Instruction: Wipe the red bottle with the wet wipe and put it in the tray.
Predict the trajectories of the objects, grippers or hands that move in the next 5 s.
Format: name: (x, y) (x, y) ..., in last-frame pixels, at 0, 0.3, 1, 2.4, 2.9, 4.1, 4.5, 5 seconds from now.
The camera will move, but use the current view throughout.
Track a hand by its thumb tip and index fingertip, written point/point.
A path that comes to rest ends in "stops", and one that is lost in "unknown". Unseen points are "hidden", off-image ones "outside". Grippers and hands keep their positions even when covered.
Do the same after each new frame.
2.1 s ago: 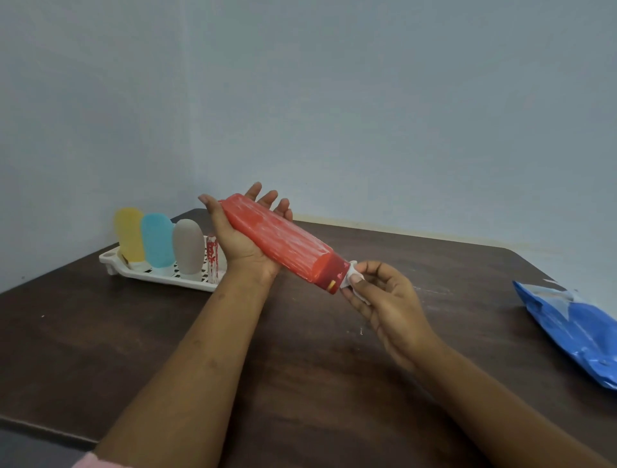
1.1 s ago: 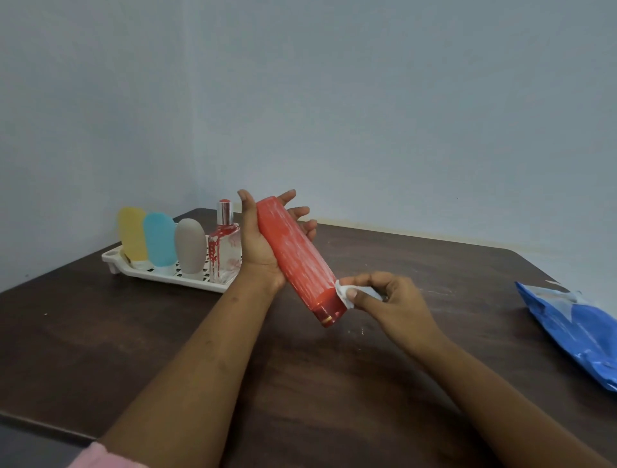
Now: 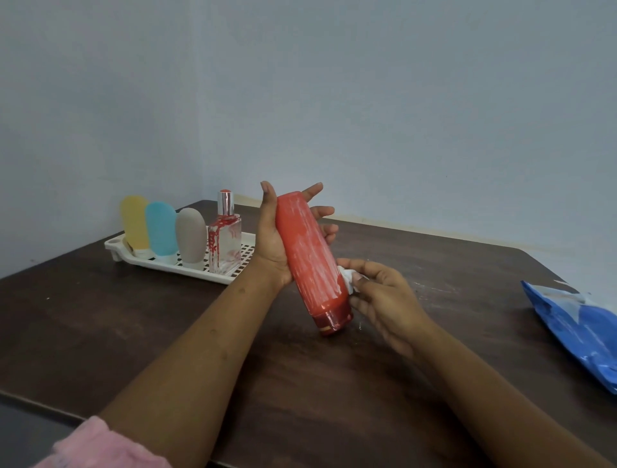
white wet wipe: (348, 279) (349, 274) (334, 294) (330, 285) (354, 277) (332, 297) (317, 280) (294, 278)
left hand: (265, 184)/(323, 192) (266, 187)/(324, 194) (255, 191)/(304, 198) (258, 192)/(304, 199) (265, 188)/(318, 191) (261, 191)/(312, 197) stops
right hand: (352, 274)/(333, 265) (353, 267)/(337, 257) (325, 293)/(322, 278) (336, 291)/(323, 287) (352, 269)/(340, 262) (323, 296)/(322, 282) (318, 288)/(312, 271) (304, 295)/(295, 283)

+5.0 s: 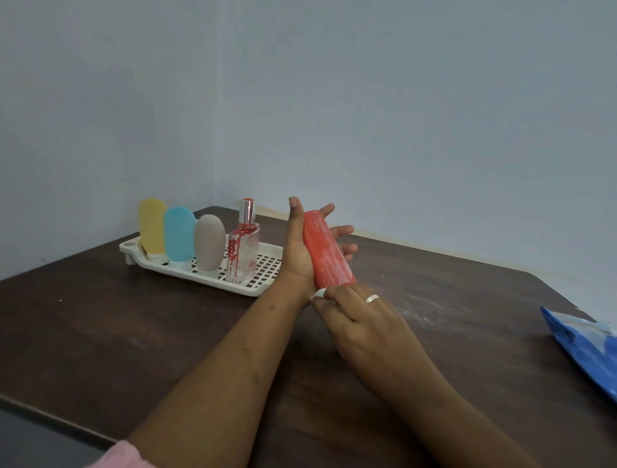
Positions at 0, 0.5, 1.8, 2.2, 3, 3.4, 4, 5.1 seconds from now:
red bottle: (330, 270) (331, 281) (335, 280) (328, 280) (328, 280) (325, 277) (322, 255) (330, 281)
white wet wipe: (319, 293) (352, 293) (362, 271) (359, 283) (349, 275) (336, 278) (322, 268) (358, 271)
right hand: (330, 311)/(319, 298) (350, 292)/(343, 281) (362, 265)/(351, 261) (352, 279)/(344, 267) (345, 277)/(338, 267) (345, 286)/(327, 274) (317, 302)/(311, 290) (367, 278)/(354, 264)

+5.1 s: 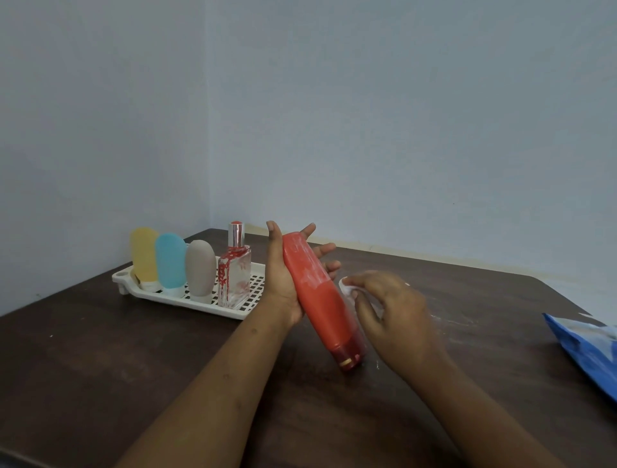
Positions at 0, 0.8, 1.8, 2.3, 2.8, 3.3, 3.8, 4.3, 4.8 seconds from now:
white wet wipe: (348, 289) (356, 287) (358, 283) (347, 273) (314, 291) (344, 277) (307, 282) (310, 273) (319, 277)
left hand: (271, 222)/(319, 227) (280, 220)/(330, 223) (279, 221)/(339, 223) (283, 220)/(342, 226) (278, 222)/(335, 233) (285, 223)/(339, 233) stops
right hand: (357, 295)/(343, 282) (353, 279)/(344, 274) (356, 278)/(346, 268) (348, 270)/(336, 258) (315, 293)/(302, 280) (339, 269)/(336, 255) (318, 294)/(302, 280) (325, 291)/(302, 275) (333, 282)/(312, 266)

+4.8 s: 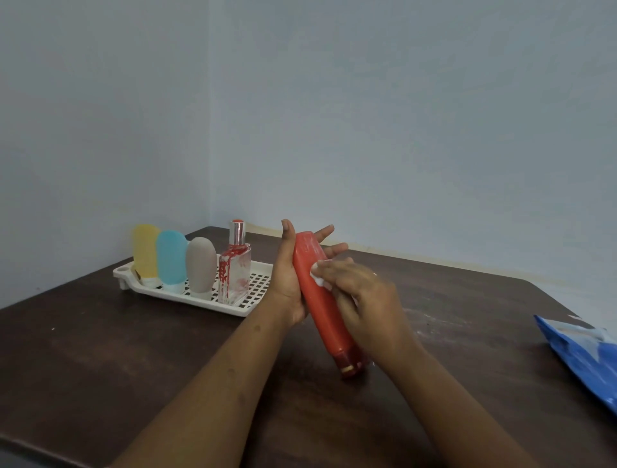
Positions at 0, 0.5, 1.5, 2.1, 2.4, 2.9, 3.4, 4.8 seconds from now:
red bottle: (325, 304) (333, 306) (335, 308) (334, 307) (331, 308) (332, 307) (341, 302) (344, 311)
white wet wipe: (319, 275) (342, 258) (335, 257) (327, 260) (321, 249) (318, 241) (330, 221) hidden
left hand: (288, 221)/(336, 230) (297, 218)/(349, 227) (299, 212)/(351, 226) (286, 219)/(349, 227) (284, 219)/(347, 226) (294, 218)/(352, 222) (335, 229)/(353, 230) (317, 232)/(350, 239)
right hand: (332, 280)/(312, 265) (346, 254)/(336, 238) (340, 260)/(330, 245) (337, 264)/(323, 253) (334, 256)/(319, 241) (331, 243)/(314, 232) (338, 209)/(315, 218) (322, 221)/(301, 242)

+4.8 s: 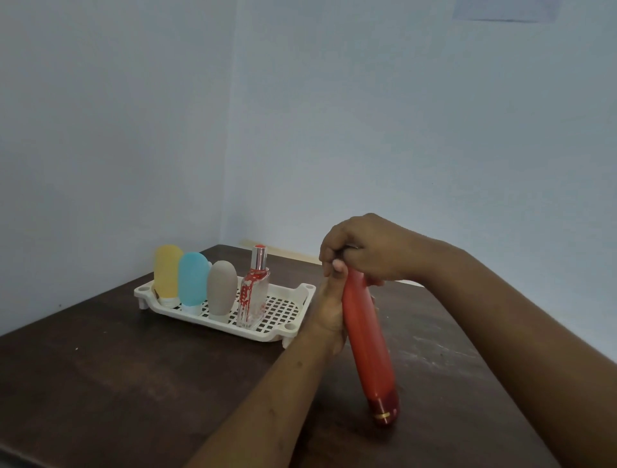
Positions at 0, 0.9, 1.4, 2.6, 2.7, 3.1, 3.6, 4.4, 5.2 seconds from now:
red bottle: (368, 343) (366, 346) (365, 335) (353, 330) (349, 327) (331, 321) (329, 300) (366, 309) (356, 310)
white wet wipe: hidden (349, 263) (362, 259) (384, 354) (380, 351) (376, 363) (387, 343) (396, 295) (358, 246)
left hand: (349, 267)/(369, 269) (336, 260)/(385, 267) (350, 257)/(377, 247) (342, 253)/(346, 264) (336, 250)/(339, 262) (308, 243)/(315, 260) (279, 238)/(297, 258) (402, 263)/(354, 225) (323, 236)/(383, 254)
right hand: (348, 254)/(329, 273) (364, 266)/(345, 252) (365, 256)/(357, 242) (383, 345)/(378, 344) (381, 342)/(379, 342) (374, 349)/(372, 348) (375, 341)/(374, 334) (404, 287)/(396, 271) (370, 253)/(358, 241)

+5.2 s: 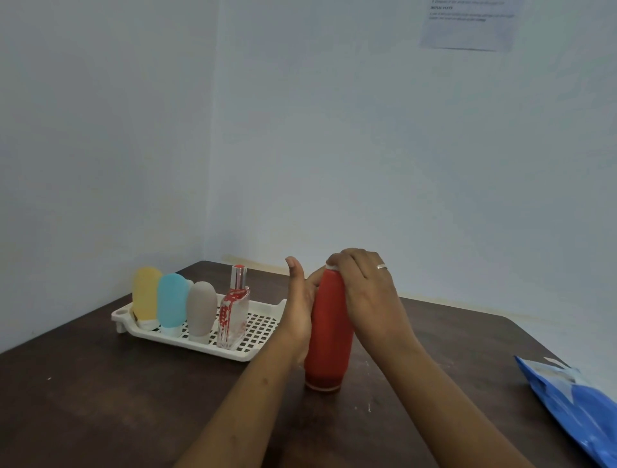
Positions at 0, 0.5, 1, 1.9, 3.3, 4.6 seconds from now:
red bottle: (330, 328) (329, 328) (315, 319) (296, 321) (281, 298) (351, 331)
white wet wipe: (332, 265) (353, 266) (334, 337) (330, 378) (321, 372) (376, 290)
left hand: (297, 258)/(355, 272) (302, 259)/(345, 254) (275, 264)/(328, 266) (266, 267)/(265, 273) (237, 260)/(251, 268) (366, 293)/(354, 284)
right hand: (343, 272)/(331, 261) (365, 272)/(349, 263) (338, 340)/(333, 344) (320, 373)/(323, 371) (320, 354)/(320, 348) (373, 279)/(366, 270)

